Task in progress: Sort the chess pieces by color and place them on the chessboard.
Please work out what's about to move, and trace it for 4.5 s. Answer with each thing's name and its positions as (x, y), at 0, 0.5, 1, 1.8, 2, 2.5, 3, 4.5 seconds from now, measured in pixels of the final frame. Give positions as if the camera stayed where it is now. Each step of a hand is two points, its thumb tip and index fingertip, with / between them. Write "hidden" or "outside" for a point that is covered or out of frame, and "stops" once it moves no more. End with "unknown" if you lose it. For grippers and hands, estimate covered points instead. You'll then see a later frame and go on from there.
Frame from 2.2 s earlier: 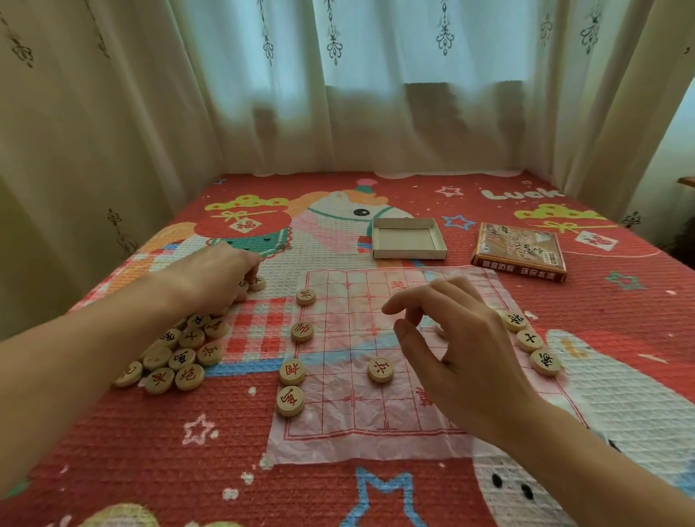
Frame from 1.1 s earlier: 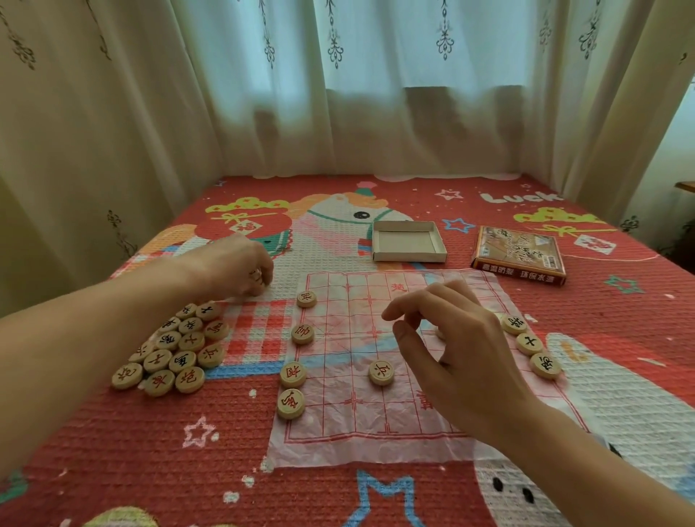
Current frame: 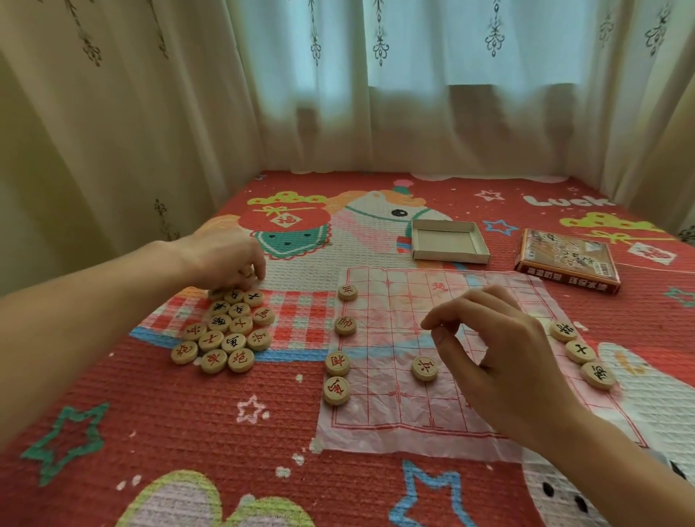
stack of round wooden chess pieces: (247, 272) (213, 288) (207, 292) (267, 285) (331, 291) (390, 319) (381, 316) (382, 311)
wooden chess piece, black character: hidden hidden hidden hidden hidden (418, 321) (431, 319) (523, 274)
left hand: (252, 282)/(265, 276) (212, 295)/(229, 290) (208, 309)/(223, 299) (272, 300)/(285, 289) (343, 310)/(352, 294) (414, 337)/(414, 313) (414, 330)/(415, 309) (416, 312)/(422, 297)
right hand: (438, 330)/(425, 330) (434, 333)/(420, 335) (429, 343)/(416, 341) (426, 343)/(415, 344) (426, 340)/(413, 339) (412, 347)/(419, 308) (423, 339)/(436, 309) (529, 273)/(531, 269)

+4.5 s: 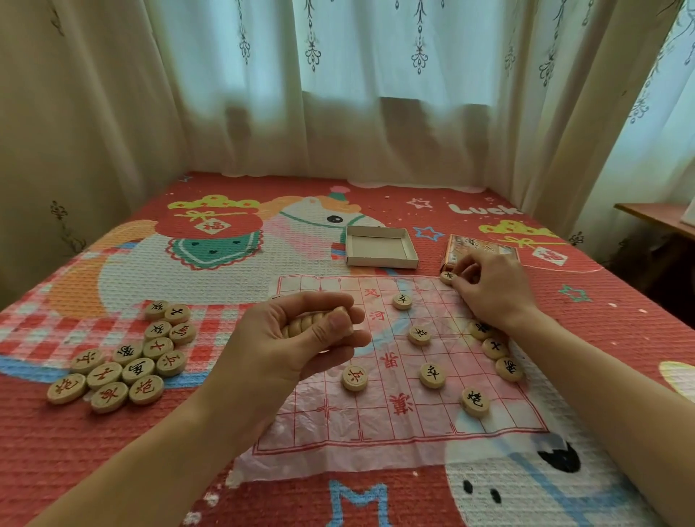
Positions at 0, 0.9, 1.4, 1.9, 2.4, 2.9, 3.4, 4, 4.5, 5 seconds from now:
stack of round wooden chess pieces: (307, 323) (328, 342) (313, 336) (247, 303) (255, 308) (263, 313) (272, 318) (308, 341) (272, 322) (275, 296)
wooden chess piece, red character: hidden (358, 345) (375, 339) (339, 320) (287, 279) (278, 276) stops
wooden red soldier chess piece: hidden hidden hidden hidden hidden hidden hidden (352, 342) (359, 331) (347, 322)
left hand: (341, 323)/(349, 306) (354, 343)/(353, 302) (344, 335)/(349, 307) (274, 284)/(288, 279) (235, 278)/(250, 271) (238, 282)/(252, 268) (302, 304)/(313, 290) (337, 335)/(347, 305) (302, 303)/(319, 288) (261, 261)/(295, 279)
right hand: (453, 277)/(454, 273) (354, 367)/(352, 326) (370, 358)/(374, 325) (339, 329)/(340, 315) (285, 278)/(290, 272) (280, 273)/(281, 261) (317, 320)/(310, 296) (342, 360)/(338, 320) (354, 350)/(356, 317) (343, 327)/(346, 320)

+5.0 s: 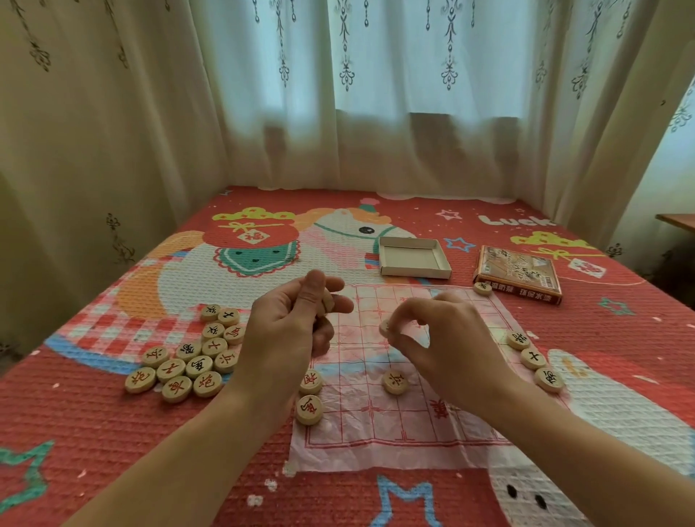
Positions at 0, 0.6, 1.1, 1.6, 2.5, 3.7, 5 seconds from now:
stack of round wooden chess pieces: (326, 301) (331, 313) (342, 340) (340, 345) hidden hidden (345, 348)
wooden black horse chess piece: hidden hidden (369, 352) (385, 348) (405, 326) (488, 299) hidden
left hand: (316, 269)/(342, 286) (325, 291)/(345, 297) (372, 327)/(383, 315) (380, 334)/(393, 318) (366, 327)/(385, 338) (367, 328)/(379, 322) (382, 337)/(389, 329)
right hand: (384, 332)/(386, 325) (380, 337)/(383, 325) (379, 361)/(380, 326) (383, 366)/(386, 346) (397, 344)/(400, 311) (476, 301)/(483, 295) (418, 334)/(424, 302)

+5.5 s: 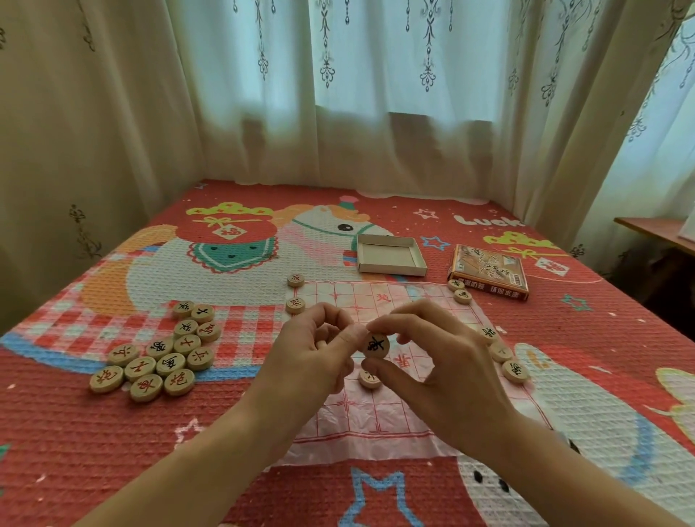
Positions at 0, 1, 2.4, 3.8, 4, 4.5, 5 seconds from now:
stack of round wooden chess pieces: (323, 346) (346, 367) hidden hidden hidden hidden hidden
wooden black chariot chess piece: (376, 346) (499, 402) (555, 427) stops
wooden red soldier chess piece: hidden (391, 364) (400, 379) (380, 431) stops
wooden chess piece, black character: hidden hidden hidden (352, 324) (354, 330) (394, 357) (399, 361)
left hand: (360, 325)/(355, 336) (399, 365)/(398, 348) (405, 359)/(398, 343) (350, 327)/(358, 302) (346, 331)/(359, 309) (388, 361)/(385, 330) (384, 351)/(385, 339)
right hand: (368, 360)/(373, 328) (488, 422)/(494, 391) (387, 392)/(399, 351) (378, 454)/(364, 419) (373, 430)/(371, 399) (389, 375)/(390, 333) (393, 373)/(393, 344)

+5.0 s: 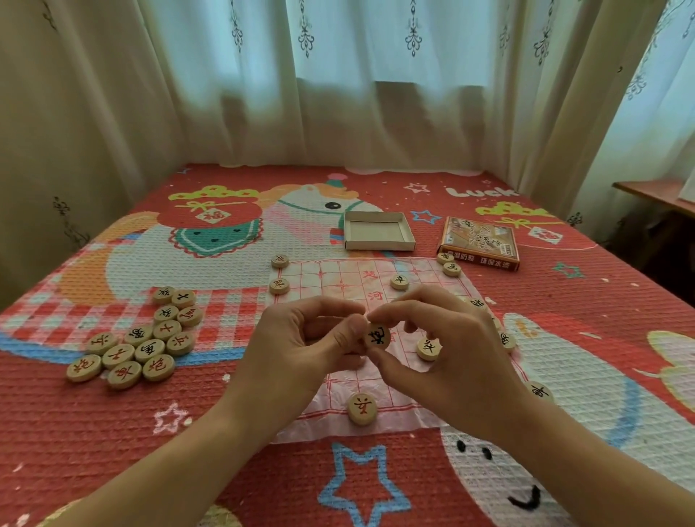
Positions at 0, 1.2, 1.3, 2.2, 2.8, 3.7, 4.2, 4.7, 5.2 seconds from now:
wooden chess piece, black character: (377, 336) (414, 270) stops
stack of round wooden chess pieces: hidden hidden hidden hidden (181, 291) (156, 302) (159, 300) (176, 315) (186, 339)
left hand: (361, 327)/(364, 315) (340, 300)/(355, 295) (345, 308)/(357, 295) (182, 278)/(213, 252) (194, 289)/(201, 279) (163, 317)/(176, 315) (166, 318)/(184, 315) (175, 326)/(196, 321) (188, 352)/(211, 348)
right hand: (373, 348)/(373, 319) (415, 280)/(414, 257) (405, 296)/(402, 264) (370, 316)/(365, 281) (374, 317)/(369, 286) (368, 324)/(360, 297) (364, 334)/(353, 310) (363, 343)/(349, 321) (362, 344)/(351, 329)

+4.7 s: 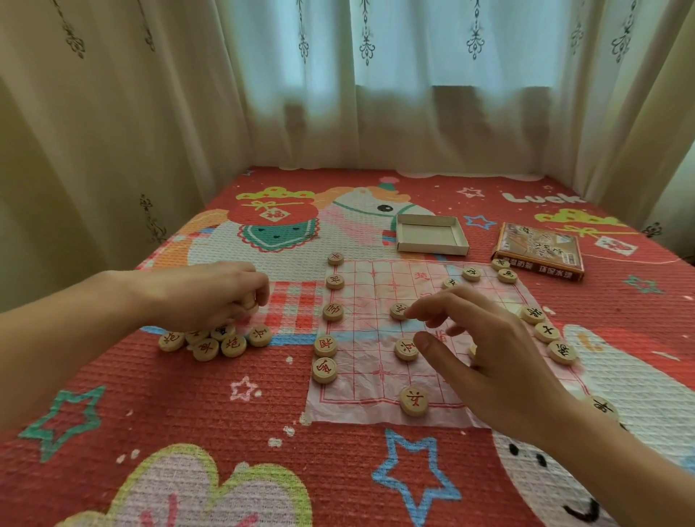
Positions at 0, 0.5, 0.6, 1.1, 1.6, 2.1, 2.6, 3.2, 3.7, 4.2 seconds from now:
stack of round wooden chess pieces: (248, 301) (257, 322) (244, 314) (233, 339) (384, 317) (383, 313) (365, 307) (335, 289) (348, 301) (366, 322)
wooden red cannon chess piece: (233, 344) (233, 344) (233, 344) (315, 333) (413, 320) (426, 315) (429, 313) (384, 366) stops
left hand: (246, 310)/(264, 308) (258, 334)/(278, 332) (248, 332)/(266, 328) (232, 357)/(253, 349) (409, 336)/(409, 310) (419, 327)/(413, 304) (403, 315)/(399, 292) (357, 283)/(365, 268) (372, 301)/(377, 287) (397, 327)/(404, 311)
right hand: (418, 338)/(406, 317) (417, 339)/(407, 324) (418, 340)/(407, 327) (417, 341)/(405, 330) (408, 346)/(415, 299) (416, 335)/(423, 300) (424, 331)/(429, 304) (371, 371)/(376, 353) (381, 347)/(391, 305) (391, 342)/(395, 309)

